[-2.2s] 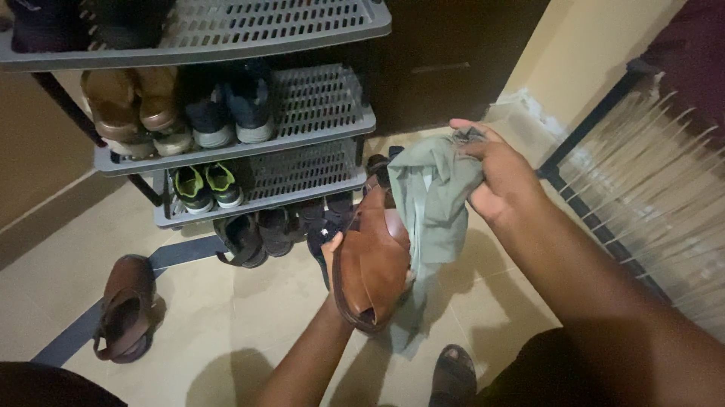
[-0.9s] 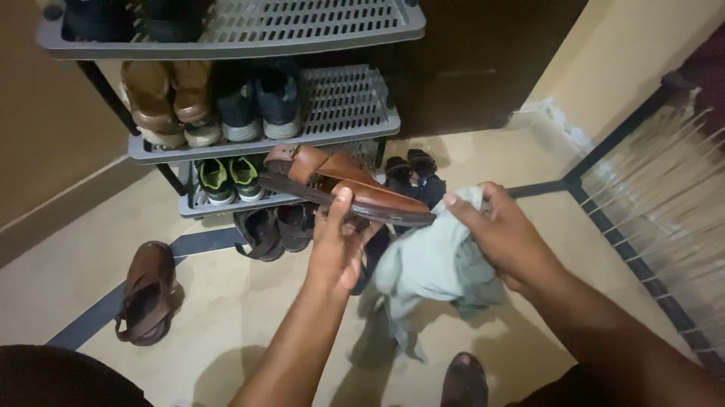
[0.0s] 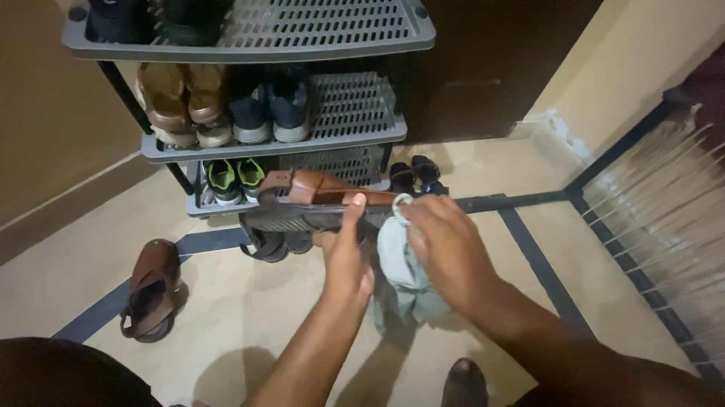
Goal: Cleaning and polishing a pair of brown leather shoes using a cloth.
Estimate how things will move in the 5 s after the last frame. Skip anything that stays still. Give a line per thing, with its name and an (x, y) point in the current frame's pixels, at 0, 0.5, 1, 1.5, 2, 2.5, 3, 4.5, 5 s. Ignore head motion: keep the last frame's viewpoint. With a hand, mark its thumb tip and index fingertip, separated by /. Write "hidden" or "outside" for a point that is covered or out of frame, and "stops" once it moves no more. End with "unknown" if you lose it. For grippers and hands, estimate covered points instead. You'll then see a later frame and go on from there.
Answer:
brown leather sandal: (331, 203) (326, 182) (344, 181) (420, 225) (416, 224) (430, 222) (399, 185) (354, 236) (375, 230)
pale green cloth: (406, 266) (414, 263) (438, 254) (456, 239) (443, 273) (457, 271) (480, 293) (428, 306) (430, 337)
left hand: (360, 202)/(351, 194) (344, 191)/(321, 183) (378, 222)/(332, 173) (427, 296)/(402, 202) (428, 292)/(389, 204) (405, 304)/(391, 203) (400, 261)/(353, 176) (307, 190)/(364, 191) (329, 194)/(395, 193)
right hand: (409, 235)/(399, 210) (427, 232)/(429, 214) (467, 206)/(466, 182) (451, 208)/(443, 184) (432, 229)/(425, 205) (478, 170)/(477, 155) (494, 251)/(495, 233) (411, 295)/(417, 281) (400, 287)/(418, 257)

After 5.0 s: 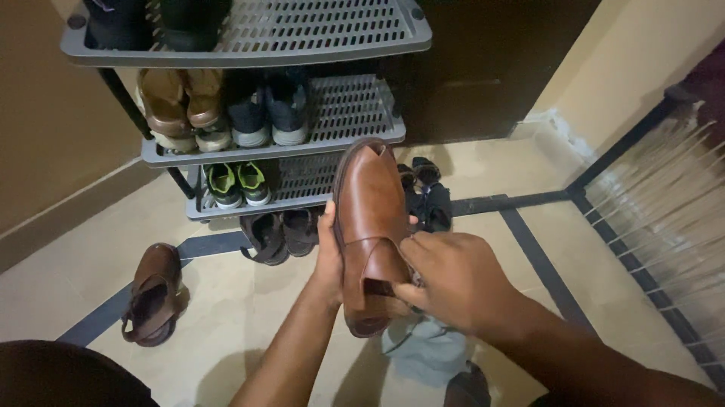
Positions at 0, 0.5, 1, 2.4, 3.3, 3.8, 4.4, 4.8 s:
brown leather sandal: (372, 233) (379, 239) (395, 242) (393, 277) (371, 268) (371, 276) (382, 272) (396, 277)
pale green cloth: (428, 339) (433, 329) (447, 262) (483, 207) (448, 306) (448, 306) (458, 315) (453, 270)
left hand: (324, 197)/(391, 195) (335, 205)/(397, 201) (372, 211)/(383, 197) (362, 236)/(403, 236) (340, 225)/(393, 240) (348, 236)/(395, 250) (360, 234)/(404, 249) (366, 237)/(397, 245)
right hand: (396, 290)/(414, 259) (415, 302)/(419, 256) (455, 228)/(455, 193) (543, 127)/(542, 116) (488, 286)/(483, 250) (433, 267)/(424, 248) (439, 314)/(443, 300) (454, 223)/(451, 228)

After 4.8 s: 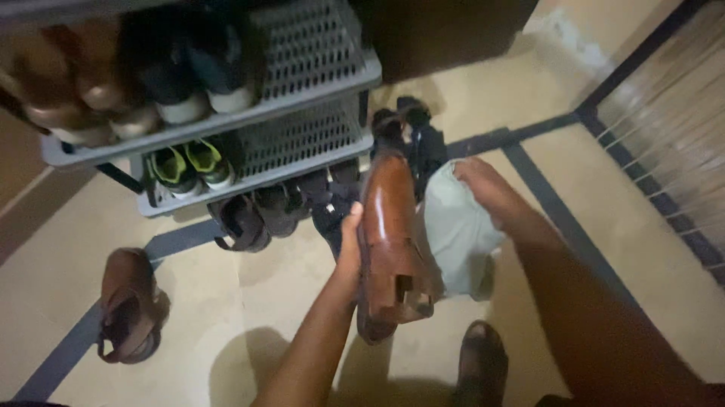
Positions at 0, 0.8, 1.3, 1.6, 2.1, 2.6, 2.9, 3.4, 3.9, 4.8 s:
brown leather sandal: (393, 246) (430, 269) (414, 243) (401, 241) (398, 239) (400, 251) (416, 259) (440, 178) (449, 187) (369, 223)
pale green cloth: (460, 232) (448, 212) (514, 264) (458, 286) (455, 264) (522, 229) (528, 233) (514, 205) (525, 220) (460, 298)
left hand: (351, 206)/(390, 207) (390, 203)/(436, 224) (389, 192)/(394, 194) (373, 198)/(388, 196) (366, 194)/(427, 210) (341, 196)/(431, 198) (371, 200)/(445, 213) (321, 181)/(355, 215) (419, 249)/(415, 191) (366, 247)/(359, 226)
right hand: (457, 169)/(453, 175) (458, 236)/(452, 220) (485, 178)/(482, 141) (419, 279)/(400, 256) (428, 267)/(396, 243) (497, 139)/(499, 119) (480, 169)/(469, 153) (535, 77)/(529, 75) (527, 111)/(521, 121) (423, 248)/(431, 190)

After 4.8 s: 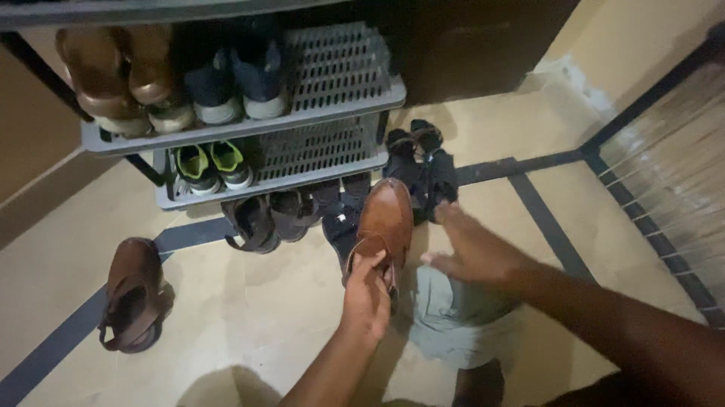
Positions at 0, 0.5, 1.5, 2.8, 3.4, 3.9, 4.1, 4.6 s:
brown leather sandal: (381, 237) (339, 277) (322, 283) (325, 281) (328, 276) stops
brown leather sandal: (134, 295) (134, 295) (134, 295) (134, 295) (134, 295) (134, 295) (134, 295) (194, 291)
left hand: (380, 256)/(374, 237) (325, 275)/(331, 264) (317, 286)/(320, 283) (323, 284)/(325, 273) (321, 287)/(334, 296) (197, 292)/(175, 289) (181, 292)/(161, 288) (222, 290)/(228, 298)
right hand: (432, 260)/(441, 209) (337, 289)/(334, 261) (335, 310)/(319, 277) (327, 308)/(320, 274) (331, 298)/(329, 266) (296, 272)/(294, 237) (285, 269)/(286, 235) (279, 271)/(282, 236)

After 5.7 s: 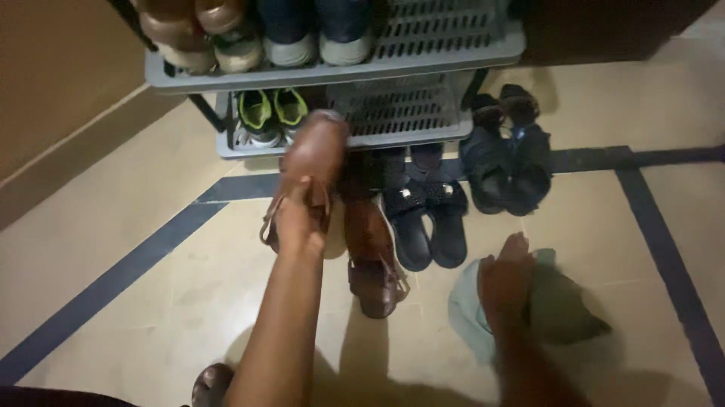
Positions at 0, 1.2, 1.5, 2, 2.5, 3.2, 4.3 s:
brown leather sandal: (308, 179) (376, 156) (392, 153) (398, 122) (423, 122) (504, 134) (460, 153)
pale green cloth: (526, 305) (513, 286) (511, 271) (591, 279) (623, 262) (723, 275) (657, 313)
left hand: (305, 179)/(302, 170) (365, 156)/(375, 145) (382, 152)/(382, 147) (397, 113)/(404, 99) (386, 108)/(414, 92) (490, 154)/(504, 108) (528, 207)/(512, 216)
right hand: (490, 256)/(515, 235) (535, 246)/(546, 250) (552, 205)/(550, 214) (654, 246)/(658, 193) (696, 152)/(667, 122) outside (669, 200)/(642, 84)

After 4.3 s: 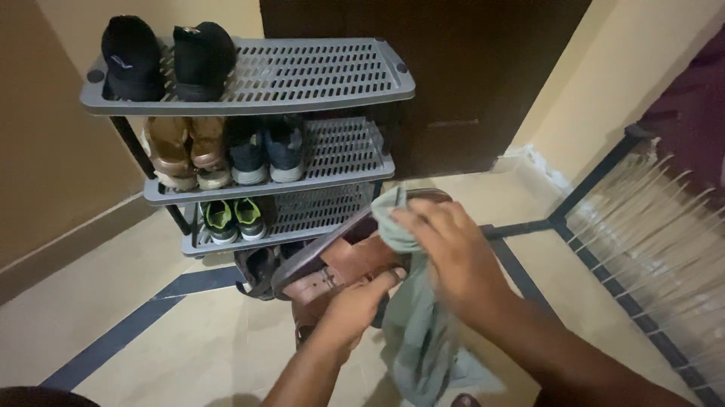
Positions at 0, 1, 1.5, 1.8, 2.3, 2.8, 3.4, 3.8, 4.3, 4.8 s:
brown leather sandal: (357, 246) (349, 246) (354, 259) (358, 260) (358, 258) (347, 243) (349, 243) (338, 244) (356, 250) (367, 262)
pale green cloth: (419, 305) (434, 302) (416, 314) (418, 313) (421, 309) (432, 308) (439, 304) (444, 314) (430, 311) (426, 309)
left hand: (397, 275)/(396, 284) (379, 273)/(377, 291) (387, 292)/(389, 298) (390, 284)/(399, 279) (388, 281)/(395, 284) (363, 266)/(368, 264) (361, 262)/(364, 252) (360, 256)/(358, 235) (383, 271)/(386, 267) (399, 292)/(404, 290)
right hand: (433, 257)/(398, 210) (457, 239)/(433, 202) (429, 262)/(389, 233) (438, 263)/(394, 234) (438, 264)/(395, 230) (471, 243)/(441, 218) (480, 238)/(451, 209) (500, 251)/(476, 221) (466, 252)/(431, 225) (454, 256)/(419, 227)

